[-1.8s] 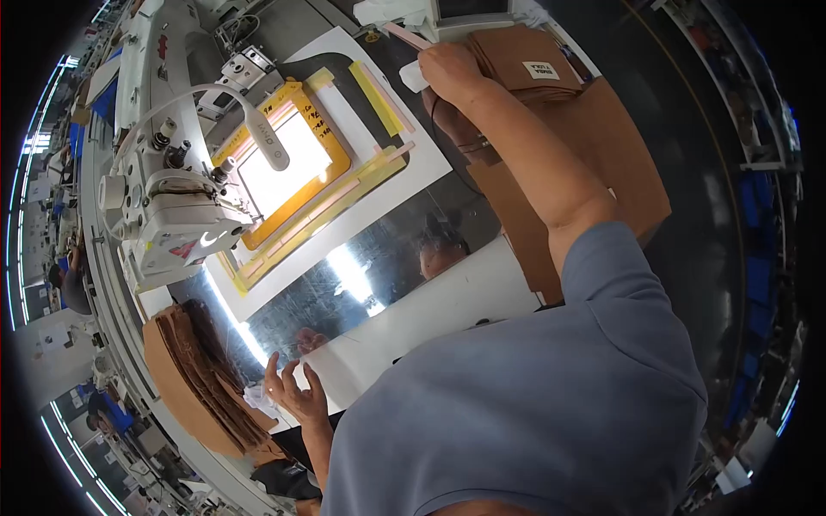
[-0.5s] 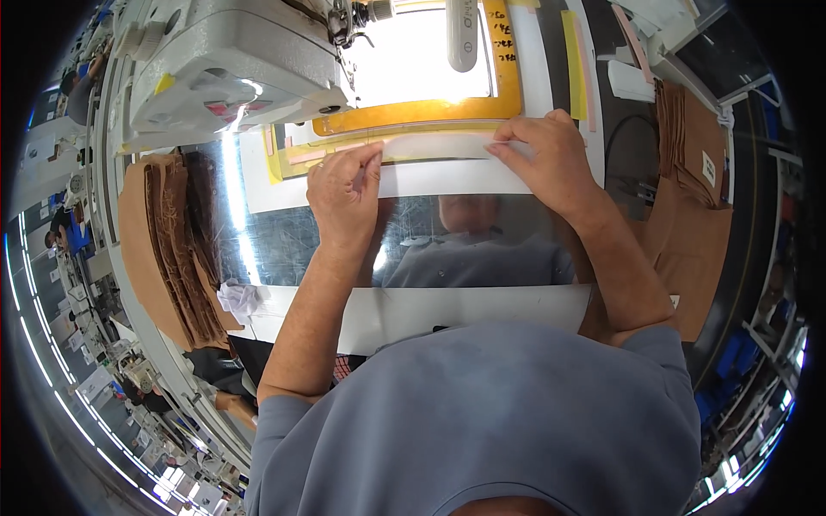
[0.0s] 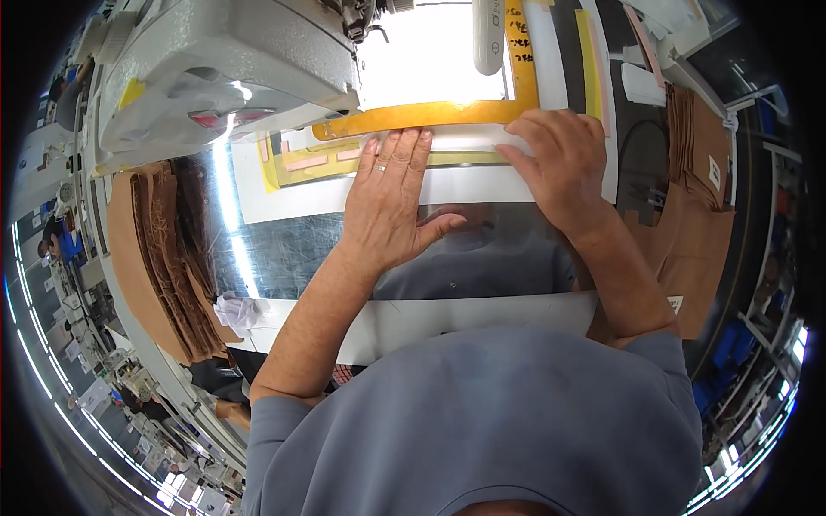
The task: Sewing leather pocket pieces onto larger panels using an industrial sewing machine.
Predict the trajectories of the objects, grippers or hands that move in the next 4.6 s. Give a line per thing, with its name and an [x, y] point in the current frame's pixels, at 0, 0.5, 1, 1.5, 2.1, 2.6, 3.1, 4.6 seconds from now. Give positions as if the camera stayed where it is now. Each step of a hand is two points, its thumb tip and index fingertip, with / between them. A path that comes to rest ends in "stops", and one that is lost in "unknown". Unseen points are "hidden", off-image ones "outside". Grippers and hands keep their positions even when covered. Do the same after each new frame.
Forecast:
left hand: [466, 221]/[422, 131] [464, 208]/[420, 119] [468, 222]/[424, 130] [453, 206]/[390, 125] [446, 200]/[373, 123] [440, 195]/[368, 127] [431, 191]/[359, 135] [435, 191]/[375, 127]
right hand: [504, 149]/[515, 132] [478, 208]/[494, 132] [473, 205]/[492, 131] [464, 205]/[485, 127] [460, 202]/[483, 122] [459, 193]/[484, 115] [530, 155]/[545, 124] [395, 26]/[400, 24]

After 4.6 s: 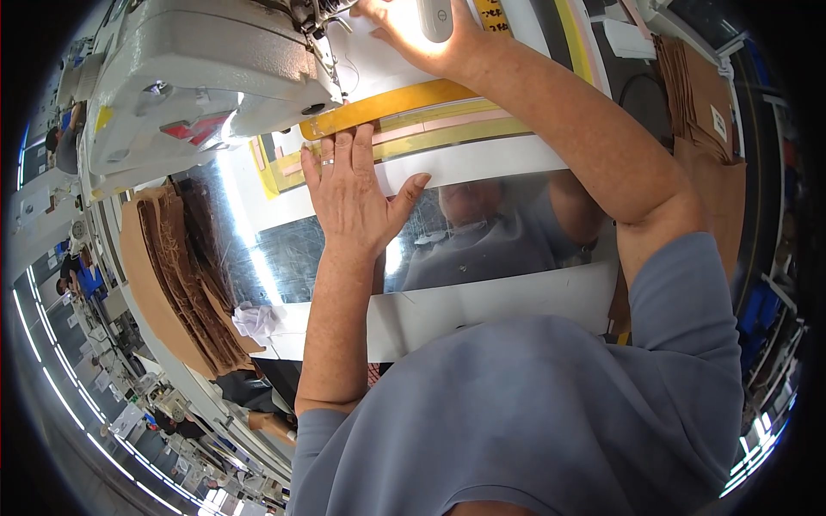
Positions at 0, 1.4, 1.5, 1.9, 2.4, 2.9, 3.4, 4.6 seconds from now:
large notched brown leather panel: [142, 284] [142, 284] [142, 284] [142, 284] [142, 284] [142, 284] [142, 284] [157, 302]
crumpled white cloth: [254, 321] [254, 321] [254, 321] [254, 321] [254, 321] [254, 321] [254, 321] [271, 356]
left hand: [431, 176]/[363, 122] [512, 176]/[456, 91] [522, 174]/[466, 87] [498, 164]/[435, 81] [418, 161]/[351, 113] [408, 157]/[337, 129] [196, 232]/[182, 238] [156, 259]/[154, 253]
right hand: [365, 20]/[369, 17] [525, 132]/[522, 104] [514, 132]/[514, 96] [507, 145]/[512, 90] [496, 156]/[495, 82] [504, 145]/[514, 80] [540, 115]/[545, 85] [304, 341]/[297, 342]

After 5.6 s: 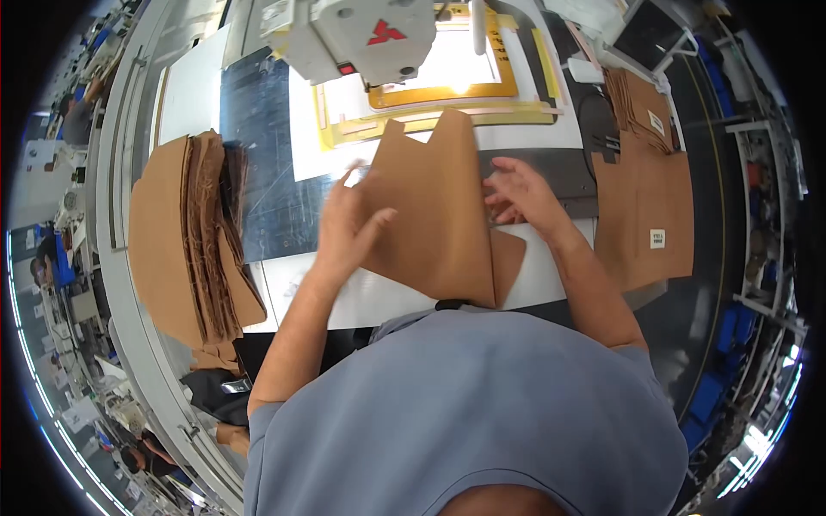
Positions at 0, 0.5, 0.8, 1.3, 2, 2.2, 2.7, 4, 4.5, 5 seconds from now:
large notched brown leather panel: [432, 213] [461, 211] [493, 223] [459, 261] [446, 172] [474, 199] [471, 207] [458, 151] [467, 146] [458, 111]
left hand: [397, 223]/[380, 188] [424, 184]/[414, 171] [436, 226]/[433, 198] [440, 313]/[444, 283] [277, 235]/[275, 191] [353, 205]/[343, 183] [389, 158]/[374, 155] [333, 125]/[332, 123] [342, 123]/[339, 121] [287, 116]/[285, 108]
right hand: [507, 165]/[483, 169] [489, 229]/[482, 228] [460, 199]/[437, 203] [407, 283]/[382, 268] [548, 181]/[539, 175] [556, 164]/[568, 160] [524, 138]/[540, 124] [513, 77]/[515, 67] [520, 92]/[522, 71] [511, 30]/[517, 20]

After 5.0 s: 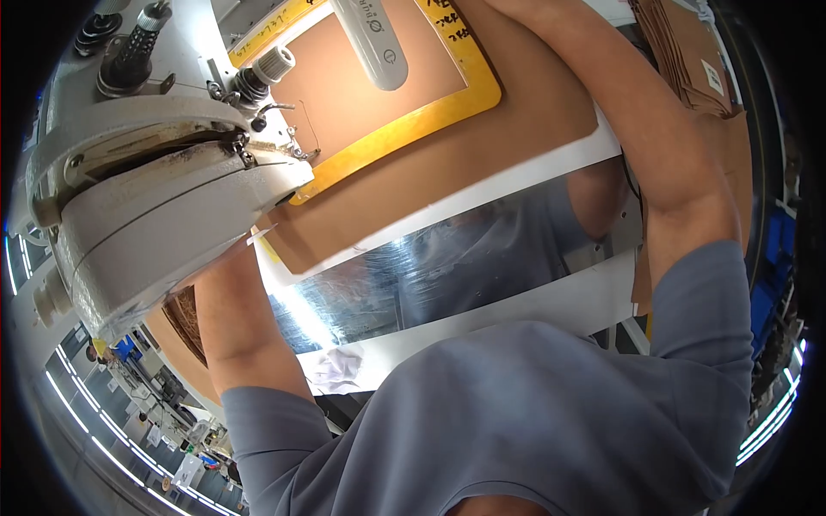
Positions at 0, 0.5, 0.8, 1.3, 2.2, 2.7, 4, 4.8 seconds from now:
large notched brown leather panel: [413, 116] [413, 94] [398, 89] [380, 78] [363, 83] stops
left hand: [229, 192]/[222, 185] [292, 206]/[268, 182] [302, 204]/[274, 174] [274, 202]/[264, 183] [336, 226]/[274, 204] [344, 244]/[291, 214] [323, 249]/[274, 223] [332, 247]/[280, 222]
right hand: outside [528, 91]/[525, 45] [504, 115]/[501, 45] unknown

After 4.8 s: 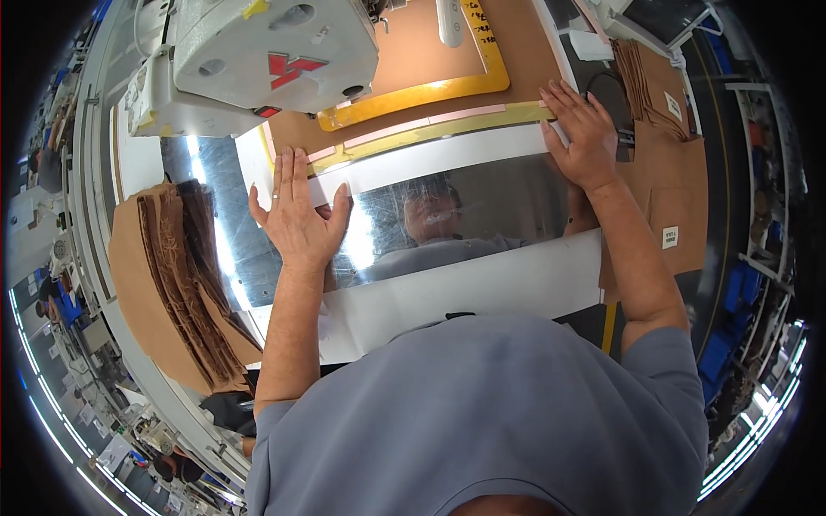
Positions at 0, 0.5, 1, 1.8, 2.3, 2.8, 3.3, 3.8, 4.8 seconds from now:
left hand: [338, 189]/[298, 154] [338, 188]/[298, 152] [339, 185]/[298, 150] [336, 183]/[297, 151] [337, 182]/[291, 151] [337, 175]/[289, 146] [350, 168]/[297, 138] [324, 171]/[280, 143] [301, 183]/[265, 157]
right hand: [548, 121]/[543, 90] [551, 121]/[546, 89] [551, 119]/[545, 88] [552, 119]/[545, 89] [551, 119]/[547, 85] [545, 109]/[546, 74] [551, 109]/[553, 73] [531, 115]/[544, 85] [639, 106]/[645, 99]

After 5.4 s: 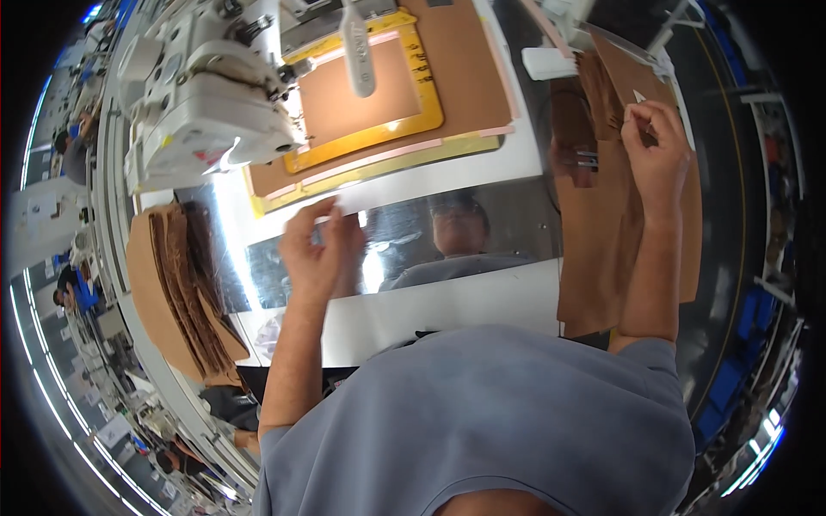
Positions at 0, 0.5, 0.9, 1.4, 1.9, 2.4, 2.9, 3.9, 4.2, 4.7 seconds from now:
brown pocket piece with white label: [635, 93] [426, 148] [414, 135] [395, 115] [367, 98] [356, 103] [353, 103] [355, 109] stops
left hand: [339, 213]/[330, 196] [399, 186]/[399, 172] [373, 179]/[363, 164] [369, 176]/[363, 166] [327, 157]/[328, 138] [333, 167]/[321, 144] [331, 174]/[313, 148] [327, 174]/[313, 149] [322, 174]/[310, 149] [320, 172]/[309, 150]
right hand: [626, 116]/[628, 110] [395, 134]/[401, 109] [380, 95]/[391, 90] [358, 76]/[364, 73] [330, 35]/[329, 43] [313, 55]/[301, 64] [300, 78]/[289, 85] [303, 74]/[299, 65] [302, 79]/[305, 66] [302, 84]/[303, 76]

